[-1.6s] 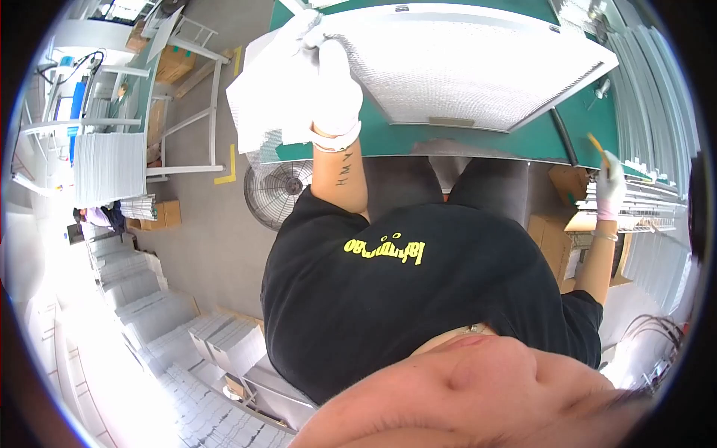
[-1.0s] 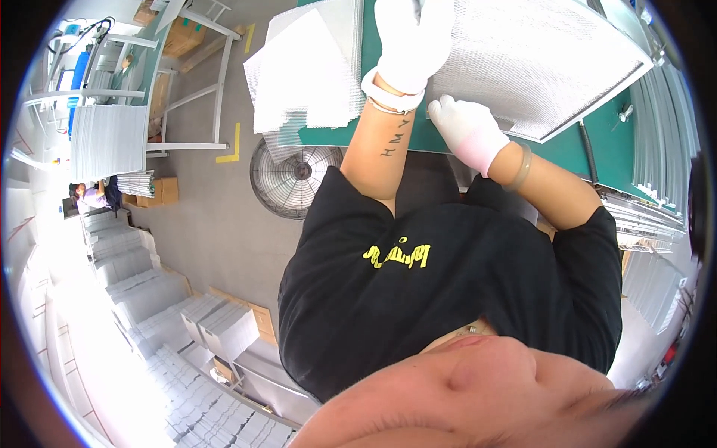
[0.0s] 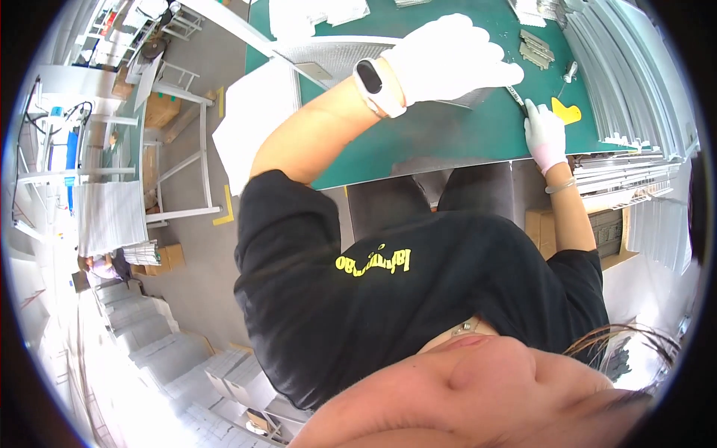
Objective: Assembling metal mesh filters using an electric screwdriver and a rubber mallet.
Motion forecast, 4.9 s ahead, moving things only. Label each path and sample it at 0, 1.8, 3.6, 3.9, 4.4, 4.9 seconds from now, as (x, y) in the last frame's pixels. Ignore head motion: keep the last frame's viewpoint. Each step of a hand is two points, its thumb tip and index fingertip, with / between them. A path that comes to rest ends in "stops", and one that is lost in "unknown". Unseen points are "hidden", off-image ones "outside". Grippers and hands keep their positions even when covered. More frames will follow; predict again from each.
framed metal mesh filter: (375, 58) (381, 53) (376, 59) (388, 115) (406, 149) (470, 191)
electric screwdriver on support arm: hidden hidden outside (522, 2) (524, 2) (516, 66)
left hand: (479, 72)/(515, 71) (500, 47)/(488, 49) (498, 62)/(491, 54) (452, 184)/(445, 177) (347, 110)/(335, 109) (459, 173)/(446, 167)

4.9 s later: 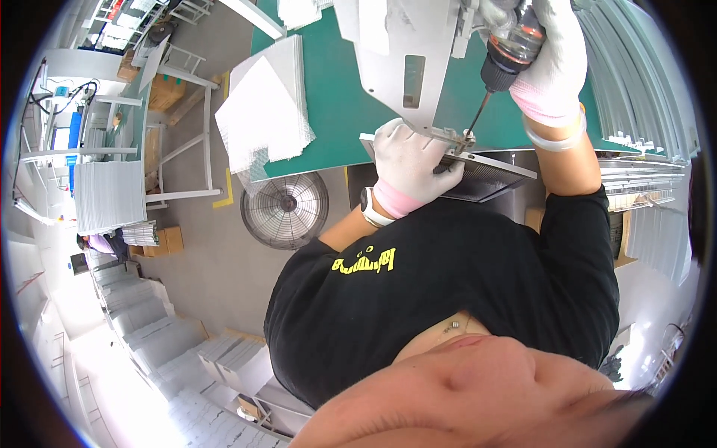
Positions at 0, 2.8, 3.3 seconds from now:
framed metal mesh filter: (468, 176) (621, 146) hidden
left hand: (458, 158)/(445, 150) (354, 122)/(338, 96) (301, 151)/(289, 124)

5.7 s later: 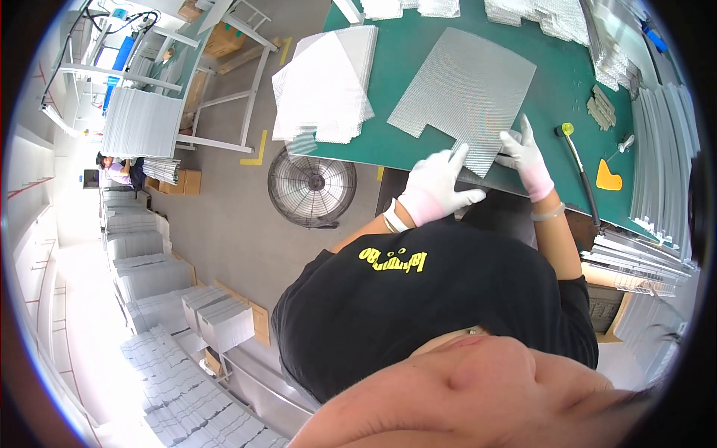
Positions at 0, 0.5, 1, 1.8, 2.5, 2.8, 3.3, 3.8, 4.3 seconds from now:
notched metal mesh sheet: (319, 87) (322, 84) (330, 70) (459, 86) stops
left hand: (472, 190)/(455, 142) (304, 111)/(275, 109) (270, 96)/(252, 81) (434, 104)/(411, 75) (432, 105)/(412, 77) (429, 108)/(423, 78) (429, 104)/(406, 69) (435, 118)/(416, 80) (444, 129)/(429, 89)
right hand: (506, 132)/(512, 120) (507, 129)/(513, 98) (520, 133)/(522, 114) (503, 117)/(516, 89) (501, 121)/(510, 101) (512, 98)/(519, 90) (577, 31)/(587, 29) (570, 18)/(582, 15) unknown

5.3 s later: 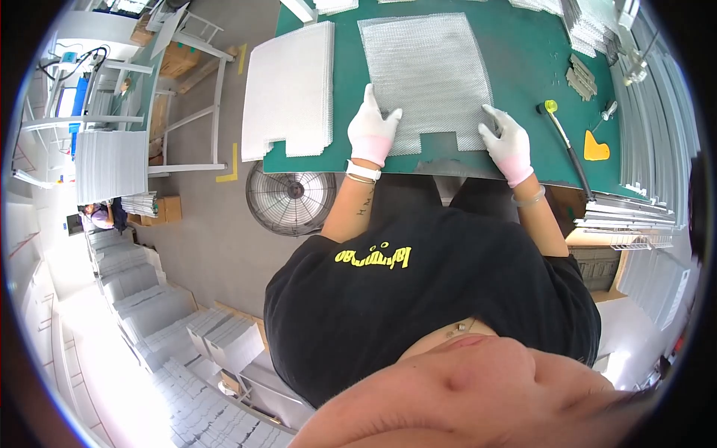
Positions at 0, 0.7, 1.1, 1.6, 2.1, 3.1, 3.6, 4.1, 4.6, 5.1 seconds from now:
notched metal mesh sheet: outside outside outside outside outside outside outside (416, 53) (426, 68) (427, 79)
left hand: (400, 112)/(366, 84) (398, 108)/(366, 78) (412, 111)/(397, 84) (383, 153)/(356, 117) (375, 169)/(348, 135) (374, 171)/(347, 140) (373, 173)/(351, 142) (362, 113)/(358, 95) (393, 128)/(372, 107) (395, 129)/(372, 107)
right hand: (483, 126)/(485, 107) (490, 121)/(495, 106) outside outside outside outside outside (499, 123)/(499, 94) (492, 133)/(490, 112) (484, 131)/(484, 112)

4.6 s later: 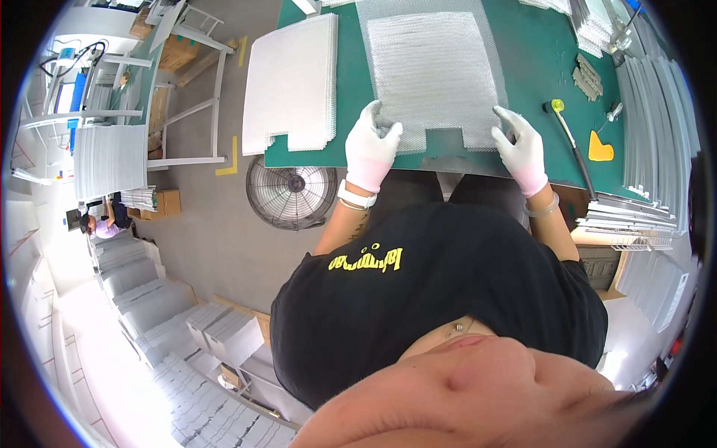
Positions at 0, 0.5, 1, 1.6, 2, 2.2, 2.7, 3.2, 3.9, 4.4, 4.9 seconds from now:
notched metal mesh sheet: hidden hidden hidden hidden (594, 15) (544, 19) (435, 53) (434, 74) (433, 77) (444, 97) (439, 102)
gray plastic filter latch: hidden hidden hidden hidden hidden hidden hidden hidden hidden (585, 79) (455, 183)
left hand: (397, 124)/(376, 102) (399, 125)/(375, 102) (394, 123)/(365, 92) (397, 133)/(375, 99) (419, 130)/(401, 92) (457, 121)/(450, 88) (386, 111)/(376, 89) (411, 119)/(384, 90) (404, 117)/(384, 83) (428, 173)/(424, 149) (423, 168)/(429, 167)
right hand: (498, 131)/(497, 110) (489, 129)/(490, 109) (499, 126)/(503, 108) (589, 3)/(600, 6) outside (585, 4)/outside (507, 110)/(521, 68) (484, 115)/(495, 85) (535, 79)/(537, 67) (586, 63)/(590, 62) (458, 181)/(451, 179)

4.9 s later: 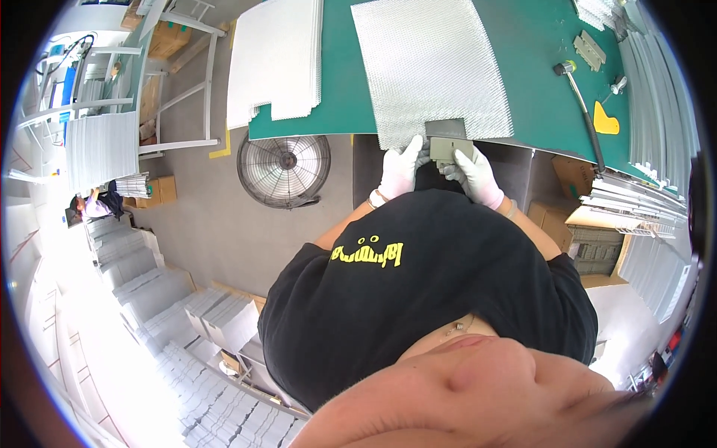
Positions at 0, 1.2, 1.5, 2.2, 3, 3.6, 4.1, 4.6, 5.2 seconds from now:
notched metal mesh sheet: (431, 67) (427, 76) (434, 71) (437, 105) (450, 69) stops
gray plastic filter latch: (450, 149) (440, 150) (470, 155) (481, 171) (458, 111) stops
long metal frame strip: hidden hidden hidden hidden (649, 238) (630, 218) (615, 240) (609, 236) (510, 217)
left hand: (416, 136)/(423, 136) (435, 180)/(438, 183) (467, 130)/(489, 109) (485, 157)/(496, 128) (509, 210)/(522, 196) (515, 208)/(521, 195) (546, 209)/(539, 223) (528, 227)/(545, 211) (215, 143)/(262, 123)
right hand: (455, 150)/(446, 148) (447, 159)/(438, 162) (481, 150)/(465, 146) (494, 149)/(486, 142) (601, 216)/(597, 213) (598, 217)/(592, 213) (572, 241)/(559, 235) (567, 239)/(557, 232) (639, 241)/(635, 223)

